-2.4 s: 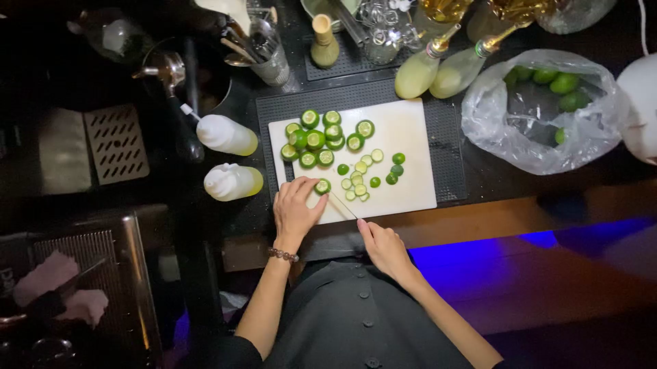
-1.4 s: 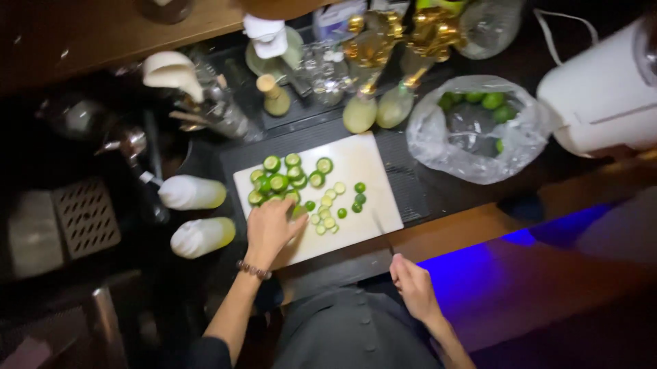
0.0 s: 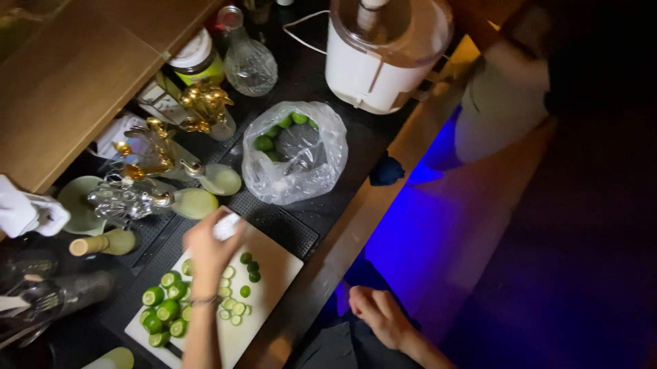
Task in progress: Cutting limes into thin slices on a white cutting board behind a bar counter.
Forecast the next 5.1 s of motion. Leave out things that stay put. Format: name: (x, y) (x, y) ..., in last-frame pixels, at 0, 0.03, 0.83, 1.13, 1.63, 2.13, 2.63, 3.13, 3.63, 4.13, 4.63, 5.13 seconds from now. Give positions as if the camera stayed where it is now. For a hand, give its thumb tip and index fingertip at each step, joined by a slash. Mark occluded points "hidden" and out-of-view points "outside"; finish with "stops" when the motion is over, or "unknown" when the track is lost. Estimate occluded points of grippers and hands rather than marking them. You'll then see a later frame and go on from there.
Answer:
small knife with dark handle: hidden hidden hidden hidden (268, 317) (245, 347) (246, 347) (248, 341) (256, 339) (256, 328) (245, 342) (257, 335)
green lime, later a trimmed half: hidden hidden (280, 144) (255, 238) (211, 350) (217, 362) (215, 364) (215, 362) stops
left hand: (243, 223)/(226, 211) (255, 214)/(240, 202) (292, 143)/(279, 125) (260, 245)/(247, 232) (223, 350)/(205, 345) (226, 363)/(213, 365) (225, 364)/outside (226, 364)/(213, 367) (224, 364)/(215, 368) (228, 365)/(208, 364) (224, 366)/(211, 368) (223, 362)/(209, 364)
right hand: (356, 292)/(365, 313) (360, 289)/(368, 311) (426, 221)/(427, 245) (363, 227)/(376, 242) (280, 321)/(288, 315) (256, 352)/(270, 347) (253, 349)/(271, 340) (256, 345)/(273, 336) (270, 344)/(285, 335) (268, 335)/(284, 333) (256, 349)/(268, 343) (262, 342)/(282, 335)

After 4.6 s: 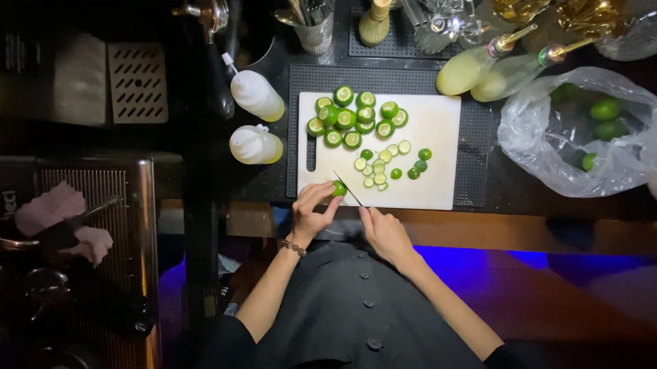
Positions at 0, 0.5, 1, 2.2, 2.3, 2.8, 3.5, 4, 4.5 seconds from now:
right hand: (362, 212)/(365, 218) (367, 213)/(377, 225) (369, 217)/(375, 230) (359, 207)/(369, 215) (364, 213)/(374, 220) (354, 205)/(363, 214) (359, 207)/(370, 219) (355, 208)/(365, 220) (354, 211)/(360, 216)

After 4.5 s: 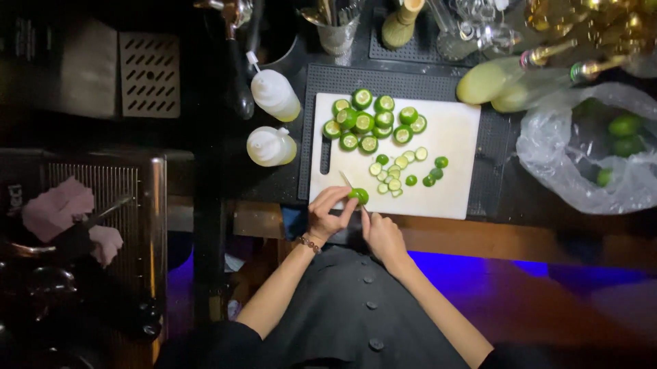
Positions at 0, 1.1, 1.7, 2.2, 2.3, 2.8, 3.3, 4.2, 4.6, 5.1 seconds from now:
small knife with dark handle: (360, 204) (364, 206) (368, 206) (390, 224) (400, 228) (400, 227) (391, 188) (436, 206) (425, 206) (372, 205)
green lime, later a trimmed half: (357, 196) (347, 179) (347, 180) (353, 176) (369, 156) (385, 157) (385, 157) (391, 155) (397, 131) (400, 128)
trimmed lime half: hidden (369, 187) (369, 187) (369, 187) (369, 187) (365, 187) (349, 180) hidden hidden (348, 180)
left hand: (355, 200)/(350, 192) (348, 193)/(347, 165) (347, 191)/(344, 167) (355, 188)/(350, 169) (374, 172)/(368, 149) (376, 192)/(367, 173) (349, 190)/(341, 177) (399, 166)/(394, 141) (399, 144)/(393, 137) (348, 190)/(344, 173)
right hand: (366, 215)/(371, 221) (374, 219)/(377, 232) (375, 216)/(381, 230) (399, 243)/(397, 245) (410, 243)/(407, 254) (410, 239)/(408, 250) (406, 197)/(414, 212) (444, 217)/(442, 222) (435, 216)/(431, 224) (382, 217)/(387, 230)

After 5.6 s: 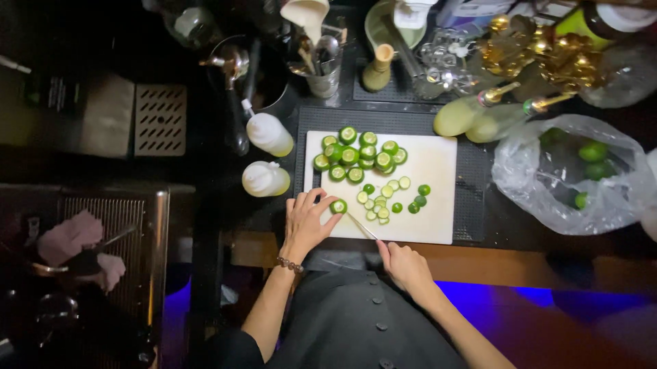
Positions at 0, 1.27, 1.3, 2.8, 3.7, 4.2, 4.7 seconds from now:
small knife with dark handle: (371, 234) hidden hidden (349, 233) (346, 227) (357, 236) (355, 235)
green lime, later a trimmed half: (592, 152) hidden hidden (327, 222) (329, 219) (325, 232) (335, 226)
left hand: (340, 216)/(336, 200) (595, 156)/(586, 148) (596, 155)/(588, 147) (332, 230)/(323, 218) (332, 226)/(326, 216) (331, 241)/(324, 222) (338, 236)/(331, 224)
right hand: (382, 245)/(395, 256) (488, 345)/(487, 340) (494, 346)/(494, 341) (354, 251)/(363, 256) (353, 242)/(359, 241) (361, 250)/(370, 261) (360, 251)/(366, 257)

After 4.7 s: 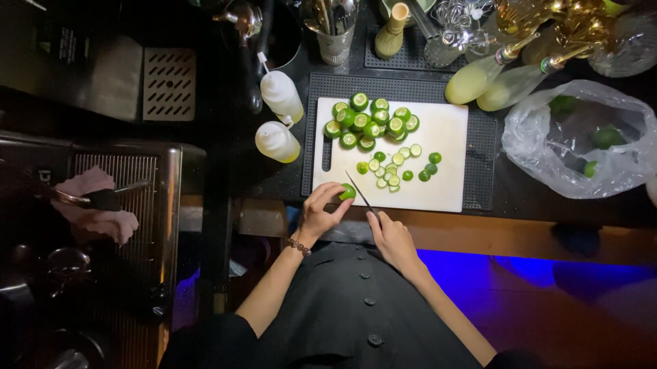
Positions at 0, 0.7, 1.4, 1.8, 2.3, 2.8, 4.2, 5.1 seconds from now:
green lime, later a trimmed half: (347, 192) (346, 190) (346, 190) (345, 192) (352, 187) (352, 187) (340, 183) (340, 154)
trimmed lime half: hidden hidden hidden hidden hidden hidden (363, 179) (349, 179)
left hand: (349, 200)/(343, 188) (347, 197)/(342, 187) (345, 196)/(341, 185) (346, 201)/(340, 186) (350, 196)/(347, 186) (350, 195)/(348, 186) (339, 194)/(338, 176) (360, 188)/(351, 169)

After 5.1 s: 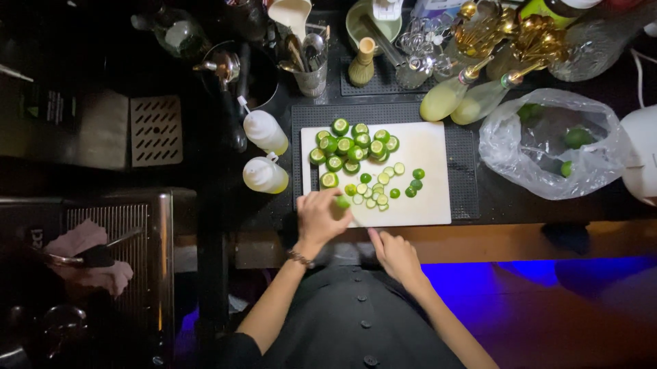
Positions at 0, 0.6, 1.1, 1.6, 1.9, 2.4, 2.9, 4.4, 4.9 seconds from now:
small knife with dark handle: (364, 227) (361, 227) (380, 231) (392, 236) (398, 238) (431, 260) (529, 298) (571, 277) hidden
trimmed lime half: (340, 203) (332, 207) (330, 195) (327, 183) (336, 143) (340, 146) (340, 146) (340, 146) hidden
whole green lime: (530, 113) (530, 113) (530, 113) (530, 113) (530, 113) (530, 113) hidden (439, 214) (489, 278)
left hand: (351, 211)/(341, 194) (334, 219)/(324, 202) (334, 206)/(323, 194) (338, 187)/(325, 171) (347, 145)/(334, 137) (428, 153)/(449, 141) (524, 110)/(534, 98) (451, 227)/(454, 214) (506, 272)/(503, 271)
right hand: (371, 236)/(383, 248) (371, 237)/(383, 248) (393, 243)/(398, 257) (404, 251)/(406, 267) (409, 250)/(410, 265) (439, 270)/(437, 287) (538, 310)/(522, 312) (560, 300)/(570, 292) outside

